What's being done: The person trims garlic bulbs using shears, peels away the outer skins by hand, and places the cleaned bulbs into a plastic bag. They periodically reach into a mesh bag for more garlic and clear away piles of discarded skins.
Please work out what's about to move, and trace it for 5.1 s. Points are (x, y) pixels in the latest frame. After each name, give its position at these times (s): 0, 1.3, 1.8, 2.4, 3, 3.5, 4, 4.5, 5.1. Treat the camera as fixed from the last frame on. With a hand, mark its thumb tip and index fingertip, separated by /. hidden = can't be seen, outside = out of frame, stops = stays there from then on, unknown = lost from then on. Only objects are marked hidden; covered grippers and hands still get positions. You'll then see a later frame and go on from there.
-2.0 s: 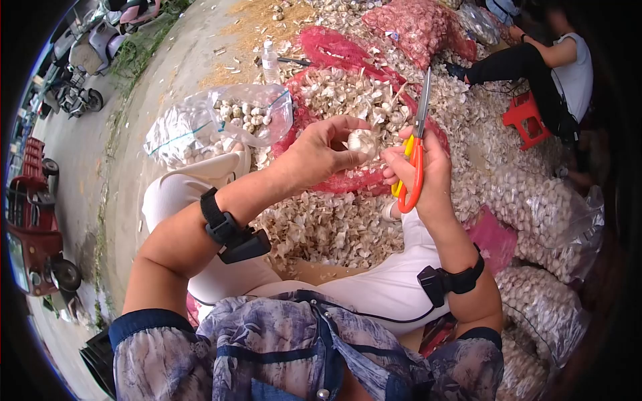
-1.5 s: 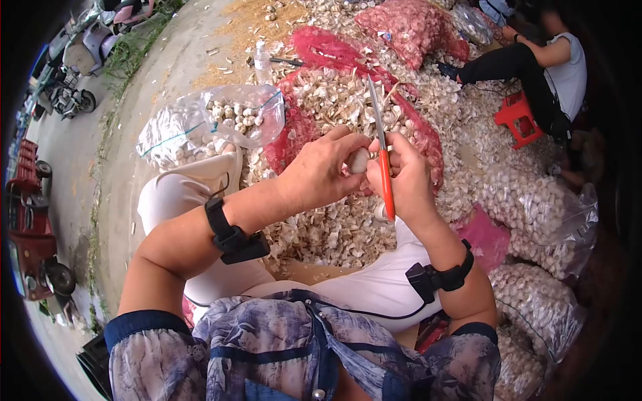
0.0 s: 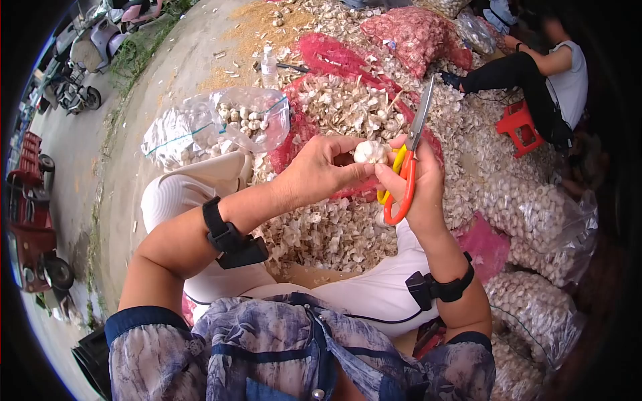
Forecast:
shears with orange and yellow handles: (409, 155) (407, 158) (395, 167) (400, 158) (468, 166) (496, 166) (474, 159) (472, 154) (463, 145)
white garlic bulb: (370, 153) (372, 162) (362, 167) (361, 166) hidden hidden hidden hidden hidden
left hand: (373, 170)/(377, 152) (369, 152)/(367, 160) (365, 148)/(360, 154) (355, 145)/(357, 153) (266, 114)/(268, 120) (330, 159)/(334, 151) (311, 139)/(314, 131) (324, 150)/(325, 143) (324, 155)/(320, 148)
right hand: (380, 169)/(394, 146) (383, 173)/(391, 148) (374, 178)/(386, 146) (376, 171)/(386, 144) (459, 167)/(455, 151) (495, 165)/(485, 148) (473, 161)/(464, 150) (471, 154)/(462, 146) (459, 143)/(449, 135)

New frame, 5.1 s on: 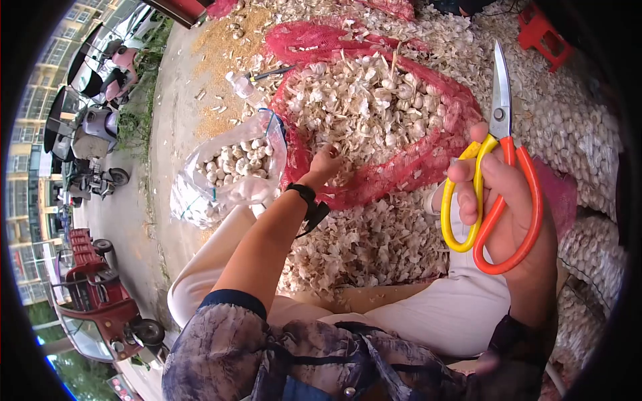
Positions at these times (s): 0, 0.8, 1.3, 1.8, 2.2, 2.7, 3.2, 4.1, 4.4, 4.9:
shears with orange and yellow handles: (499, 150) (382, 257) (369, 243) (378, 219) (377, 226) (402, 213) (400, 207) (397, 209) (412, 213) (380, 224)
white garlic bulb: hidden (269, 209) (288, 218) (322, 238) (332, 242) (324, 237) (328, 246) (343, 242) (343, 238) (335, 239)
left hand: (340, 159)/(335, 151) (289, 237)/(280, 176) (301, 249)/(303, 188) (330, 258)/(338, 215) (318, 223)/(323, 206) (335, 251)/(329, 214) (323, 251)/(317, 239) (307, 230)/(307, 227) (306, 203)/(313, 212) (339, 255)/(349, 217)
right hand: (490, 155)/(470, 131) (347, 304)/(377, 233) (341, 271)/(362, 231) (338, 258)/(354, 213) (353, 260)/(354, 223) (362, 246)/(374, 199) (360, 244)/(370, 189) (356, 254)/(364, 188) (366, 258)/(365, 181) (354, 258)/(358, 191)

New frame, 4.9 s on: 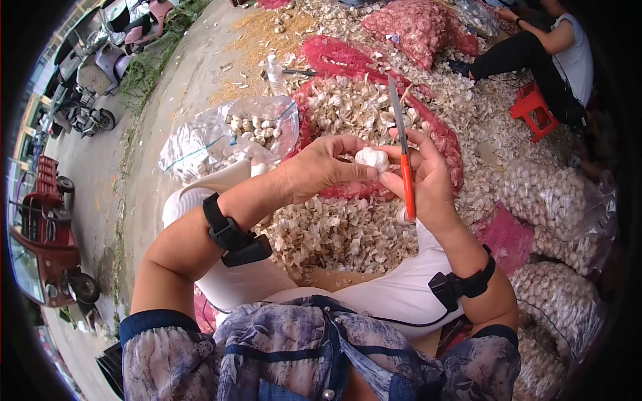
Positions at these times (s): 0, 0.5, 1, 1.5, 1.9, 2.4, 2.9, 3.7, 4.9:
shears with orange and yellow handles: (404, 152) (456, 155) (499, 150) (472, 132) (458, 129) (412, 151) (436, 137) (415, 152) (397, 164)
white garlic bulb: (371, 160) (316, 171) hidden hidden hidden hidden hidden hidden hidden
white garlic bulb: hidden hidden hidden hidden (347, 154) (387, 145) (412, 137) (344, 101) (351, 126)
left hand: (374, 168)/(379, 153) (334, 184)/(327, 174) (330, 143)/(328, 143) (333, 150)/(334, 144) (352, 158)/(347, 162) (389, 141)/(388, 138) (377, 164)/(369, 152) (329, 86)/(347, 107) (355, 127)/(353, 122)
right hand: (383, 174)/(395, 131) (446, 162)/(440, 147) (495, 150)/(481, 133) (465, 138)/(460, 128) (447, 138)/(441, 125) (393, 163)/(398, 146) (422, 153)/(421, 132) (395, 172)/(399, 146) (377, 182)/(393, 156)

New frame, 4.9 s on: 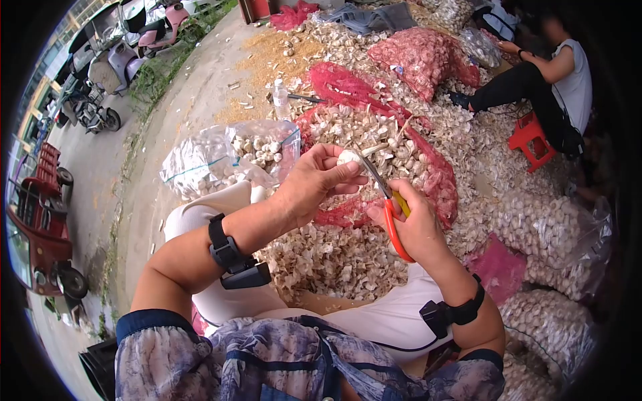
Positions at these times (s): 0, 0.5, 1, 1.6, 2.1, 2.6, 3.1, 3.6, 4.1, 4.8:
shears with orange and yellow handles: (390, 199) (391, 197) (385, 201) (383, 203) (405, 186) (410, 184) (391, 192) (389, 195) (409, 187) (414, 185)
white garlic bulb: (349, 161) (352, 165) (355, 168) (354, 168) (351, 171) (369, 195) (370, 197) (373, 199) (372, 191) (368, 188)
left hand: (353, 163)/(351, 157) (354, 166)/(346, 158) (355, 167)/(351, 163) (355, 169)/(349, 162) (350, 167)/(355, 162) (369, 204)/(369, 190) (362, 182)/(362, 189) (369, 195)/(365, 192) (371, 193)/(380, 184) (366, 185)/(378, 182)
right hand: (370, 216)/(387, 191) (369, 213)/(389, 188) (367, 210)/(378, 202) (366, 206)/(371, 208) (385, 189)/(386, 186) (387, 200)/(396, 179) (368, 208)/(382, 179) (367, 213)/(382, 182) (382, 200)/(399, 178) (389, 196)/(402, 175)

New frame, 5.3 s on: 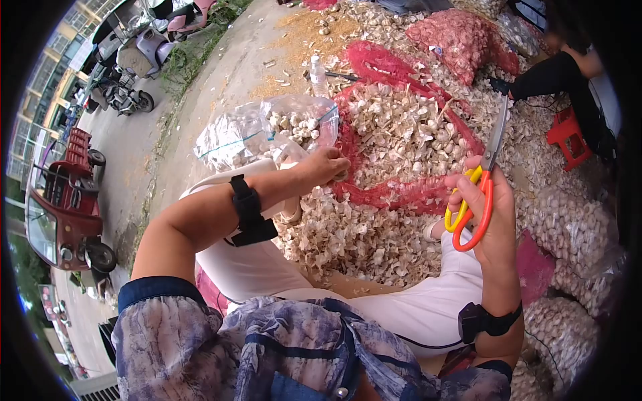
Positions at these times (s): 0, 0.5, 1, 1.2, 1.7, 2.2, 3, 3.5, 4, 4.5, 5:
shears with orange and yellow handles: (483, 175) (530, 172) (505, 157) (509, 157) (516, 160) (510, 154) (462, 157) (453, 153) (442, 158) (447, 152) (455, 144)
garlic bulb with dry stem: hidden hidden hidden hidden hidden hidden (436, 155) (429, 169) (416, 179) (427, 151) (430, 151)
garlic bulb with pale stalk: hidden hidden hidden hidden hidden hidden (398, 141) (398, 155) (394, 154) (384, 139) (374, 139)
left hand: (350, 162)/(344, 172) (367, 165)/(372, 152) (381, 194)/(386, 185) (380, 158)/(377, 147) (396, 195)/(398, 188) (402, 183)/(395, 177) (423, 172)/(421, 145) (425, 170)/(428, 144) (407, 162)/(403, 155) (403, 149)/(402, 154) (402, 153)/(402, 141)
right hand: (464, 179)/(467, 162) (523, 172)/(517, 155) (497, 160)/(492, 153) (502, 158)/(496, 153) (511, 158)/(503, 152) (501, 155)/(495, 147) (447, 161)/(445, 153) (438, 155)/(437, 148) (427, 161)/(424, 151) (419, 165)/(436, 140) (448, 147)/(439, 134)

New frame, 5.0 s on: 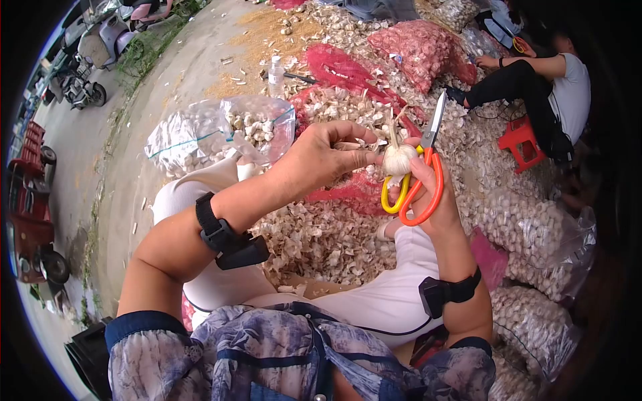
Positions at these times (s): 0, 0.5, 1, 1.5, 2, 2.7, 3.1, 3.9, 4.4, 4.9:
shears with orange and yellow handles: (423, 154) (410, 161) (400, 166) (417, 161) (415, 166) (429, 169) (420, 169) (434, 170) (422, 161) (403, 163)
garlic bulb with dry stem: (399, 159) (389, 166) (389, 176) (397, 170) (395, 169) (396, 170) (396, 179) (400, 166) (392, 167) (388, 180)
garlic bulb with pale stalk: (346, 146) (352, 146) (357, 150) (354, 152) (363, 160) (364, 168) (358, 162) (351, 151) (322, 112) (349, 157)
left hand: (375, 161)/(373, 149) (377, 155)/(369, 158) (374, 163)/(371, 164) (381, 164)/(377, 160) (381, 170)/(376, 168) (375, 176)/(376, 169) (372, 173)/(374, 164) (370, 162)/(362, 155) (351, 120)/(341, 115) (378, 173)/(376, 166)
right hand: (418, 157)/(408, 143) (401, 165)/(393, 150) (410, 168)/(378, 164) (406, 170)/(400, 149) (400, 166)/(398, 153) (413, 166)/(415, 158) (422, 158)/(404, 158) (389, 178)/(422, 157) (395, 168)/(409, 152) (408, 160)/(384, 156)

